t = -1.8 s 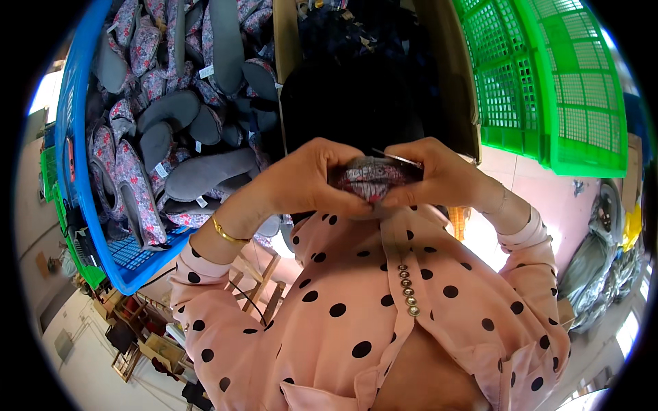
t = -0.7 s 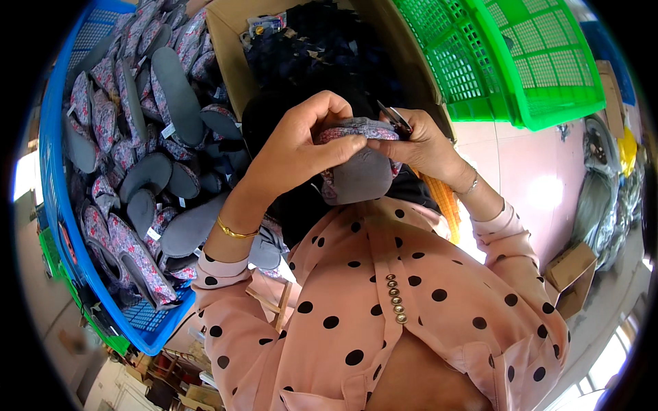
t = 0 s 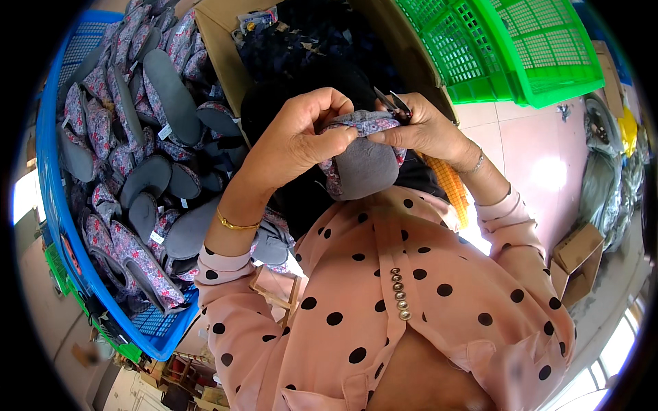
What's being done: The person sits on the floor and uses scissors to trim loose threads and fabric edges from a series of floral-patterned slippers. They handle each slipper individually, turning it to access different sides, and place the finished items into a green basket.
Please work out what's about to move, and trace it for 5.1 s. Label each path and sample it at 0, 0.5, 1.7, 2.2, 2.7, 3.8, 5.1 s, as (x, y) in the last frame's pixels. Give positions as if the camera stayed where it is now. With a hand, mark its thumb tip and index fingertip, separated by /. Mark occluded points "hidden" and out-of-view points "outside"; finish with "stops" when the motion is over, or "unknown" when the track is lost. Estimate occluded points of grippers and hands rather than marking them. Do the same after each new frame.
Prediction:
floral slipper with grey sole: (362, 154) (364, 154) (357, 144) (348, 128) (343, 120) (351, 122) (338, 113)
small thread-snip scissors: (393, 105) (393, 102) (386, 109) (381, 118) (411, 96) (360, 64) (380, 78)
left hand: (357, 135)/(350, 124) (358, 131)/(354, 123) (342, 133)/(340, 115) (318, 128)/(322, 111) (312, 131)/(312, 118) (365, 103)/(358, 90) (303, 82)/(293, 66)
right hand: (370, 140)/(368, 133) (375, 140)/(372, 131) (363, 139)/(365, 123) (377, 128)/(392, 110) (385, 105)/(389, 93) (356, 68)/(348, 83) (375, 88)/(371, 84)

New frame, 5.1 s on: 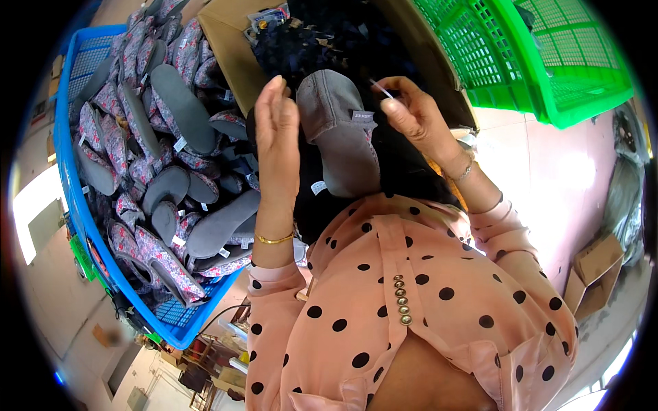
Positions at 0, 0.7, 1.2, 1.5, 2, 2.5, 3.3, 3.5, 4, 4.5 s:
floral slipper with grey sole: (340, 132) (320, 188) (362, 197) (377, 198) (365, 192) (327, 183) (326, 137) (332, 157) (387, 231) (407, 240)
small thread-snip scissors: (385, 91) (408, 199) (420, 174) (421, 177) (420, 170) (436, 153) (426, 156) (434, 151) (412, 220) (423, 203)
left hand: (300, 104)/(290, 84) (258, 184)/(268, 169) (351, 200)/(339, 182) (375, 188)/(370, 172) (321, 164)/(320, 164) (379, 205)/(366, 197) (395, 195)/(371, 175) (397, 219)/(378, 200) (394, 279)/(400, 249) (396, 249)/(398, 225)
right hand: (377, 106)/(377, 97) (390, 209)/(376, 167) (402, 199)/(389, 181) (404, 202)/(390, 182) (401, 195)/(391, 173) (419, 174)/(409, 150) (409, 167)/(408, 158) (421, 152)/(414, 141) (420, 272)/(407, 230) (412, 235)/(400, 214)

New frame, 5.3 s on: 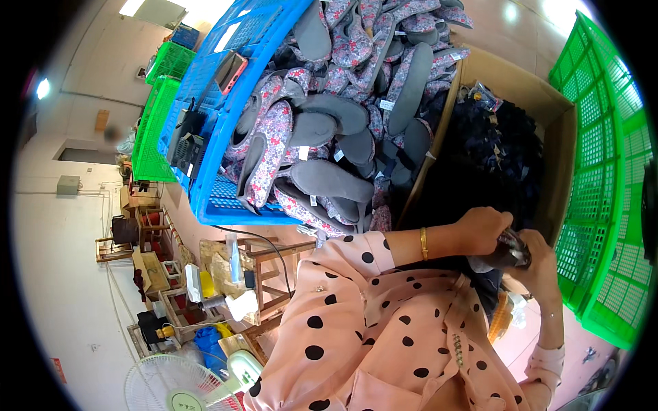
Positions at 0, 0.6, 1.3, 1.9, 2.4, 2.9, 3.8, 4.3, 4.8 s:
floral slipper with grey sole: (504, 252) (502, 254) (503, 227) (520, 200) (510, 219) (627, 253) hidden hidden hidden
floral slipper with grey sole: (381, 219) (381, 219) (381, 219) (381, 219) (381, 219) (378, 236) (465, 255) (491, 278) (491, 274)
small thread-snip scissors: (516, 250) (515, 253) (514, 227) (551, 185) (538, 216) (578, 271) (515, 260) (508, 285) (510, 274)
left hand: (495, 241)/(501, 232) (487, 256)/(503, 237) (491, 225)/(509, 207) (523, 184)/(532, 165) (513, 199)/(521, 185) (375, 249)/(370, 234) (450, 287)/(461, 270) (496, 280)/(503, 265) (502, 252)/(499, 253)
right hand: (509, 265)/(521, 238) (507, 266)/(520, 249) (510, 239)/(526, 223) (532, 191)/(546, 191) (531, 213)/(533, 215) (594, 268)/(583, 260) (494, 267)/(496, 254) (488, 290)/(495, 274) (504, 281)/(515, 280)

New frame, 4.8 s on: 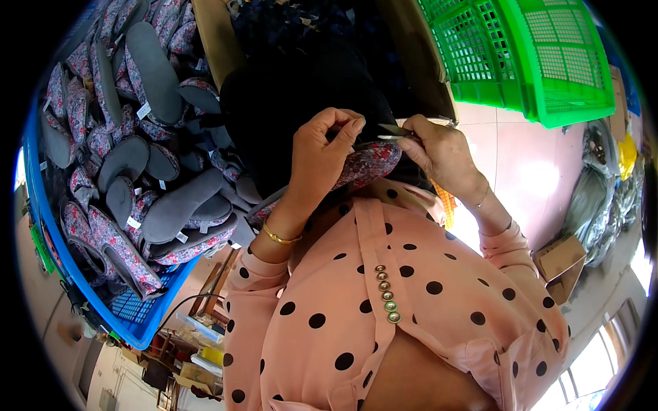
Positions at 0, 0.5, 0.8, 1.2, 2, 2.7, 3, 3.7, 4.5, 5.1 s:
floral slipper with grey sole: (355, 170) (351, 168) (346, 160) (347, 159) (276, 133) (275, 150) (320, 155) (321, 151) (331, 116) (324, 120)
small thread-snip scissors: (397, 133) (379, 130) (404, 147) (407, 128) (415, 64) (400, 140) (388, 138) (370, 112) (388, 101) (374, 102)
left hand: (360, 122)/(360, 126) (353, 116)/(354, 120) (333, 102)/(336, 87) (359, 152)/(351, 103) (212, 166)/(215, 139) (368, 122)/(371, 104) (384, 110)/(375, 103) (389, 92)/(382, 98) (352, 125)/(349, 107) (351, 120)/(353, 113)
right hand: (396, 147)/(411, 133) (382, 137)/(405, 130) (389, 159)/(393, 142) (393, 129)/(390, 129) (425, 59)/(397, 71) (405, 143)/(393, 157) (391, 148)/(391, 145) (371, 120)/(374, 121) (394, 109)/(404, 108) (380, 108)/(398, 110)

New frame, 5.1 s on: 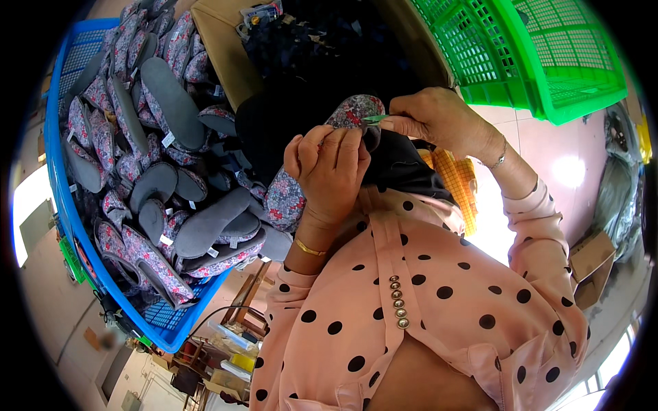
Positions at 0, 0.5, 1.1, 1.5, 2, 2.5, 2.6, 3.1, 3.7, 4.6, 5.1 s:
floral slipper with grey sole: (329, 144) (329, 142) (319, 174) (403, 238) (368, 251) (354, 223) (349, 202) (328, 154) (342, 134) (338, 127) (338, 126)
small thread-snip scissors: (377, 120) (381, 108) (385, 95) (402, 187) (378, 216) (368, 209) (364, 186) (364, 147) (378, 79) (345, 105) (349, 56)
left hand: (357, 140)/(357, 133) (354, 140)/(356, 132) (369, 148)/(362, 138) (369, 234)/(379, 210) (351, 315)/(365, 239) (344, 259)/(348, 225) (332, 225)/(321, 213) (298, 138)/(286, 133) (308, 146)/(305, 135) (309, 104)/(315, 102) (279, 112)/(248, 91)
right hand: (381, 127)/(403, 124) (379, 113)/(405, 110) (373, 105)/(386, 106) (434, 254)/(370, 210) (368, 262)/(362, 236) (365, 264)/(365, 223) (353, 228)/(364, 197) (374, 155)/(365, 134) (353, 99)/(356, 88) (345, 111)/(381, 93) (336, 72)/(359, 58)

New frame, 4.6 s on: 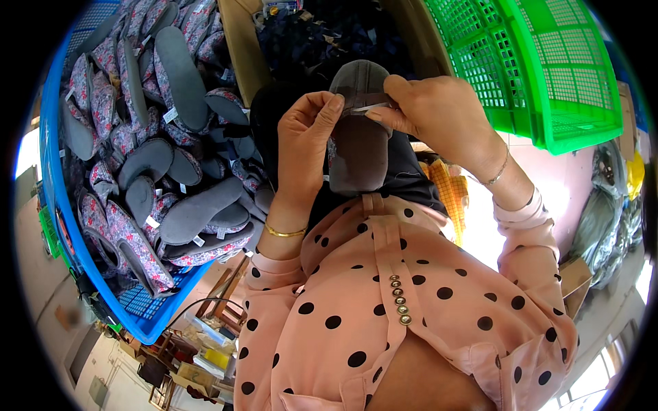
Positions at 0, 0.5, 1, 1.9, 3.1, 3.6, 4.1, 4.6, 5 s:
floral slipper with grey sole: (359, 128) (358, 128) (308, 163) (296, 164) (375, 220) (391, 244) (361, 229) (350, 142) (341, 123)
small thread-snip scissors: (372, 108) (382, 62) (422, 126) (413, 172) (413, 225) (425, 241) (384, 190) (358, 84) (351, 76)
left hand: (338, 100)/(342, 100) (305, 103)/(275, 76) (260, 140)/(265, 123) (364, 193)/(355, 173) (400, 285)/(397, 265) (391, 287)/(383, 266) (371, 246)/(369, 229) (349, 138)/(338, 128) (330, 96)/(318, 85)
right hand: (373, 114)/(407, 103) (369, 75)/(387, 66) (397, 152)/(393, 107) (397, 179)/(395, 157) (409, 269)/(409, 232) (401, 279)/(392, 262) (365, 230)/(363, 226) (342, 121)/(350, 127) (339, 92)/(346, 82)

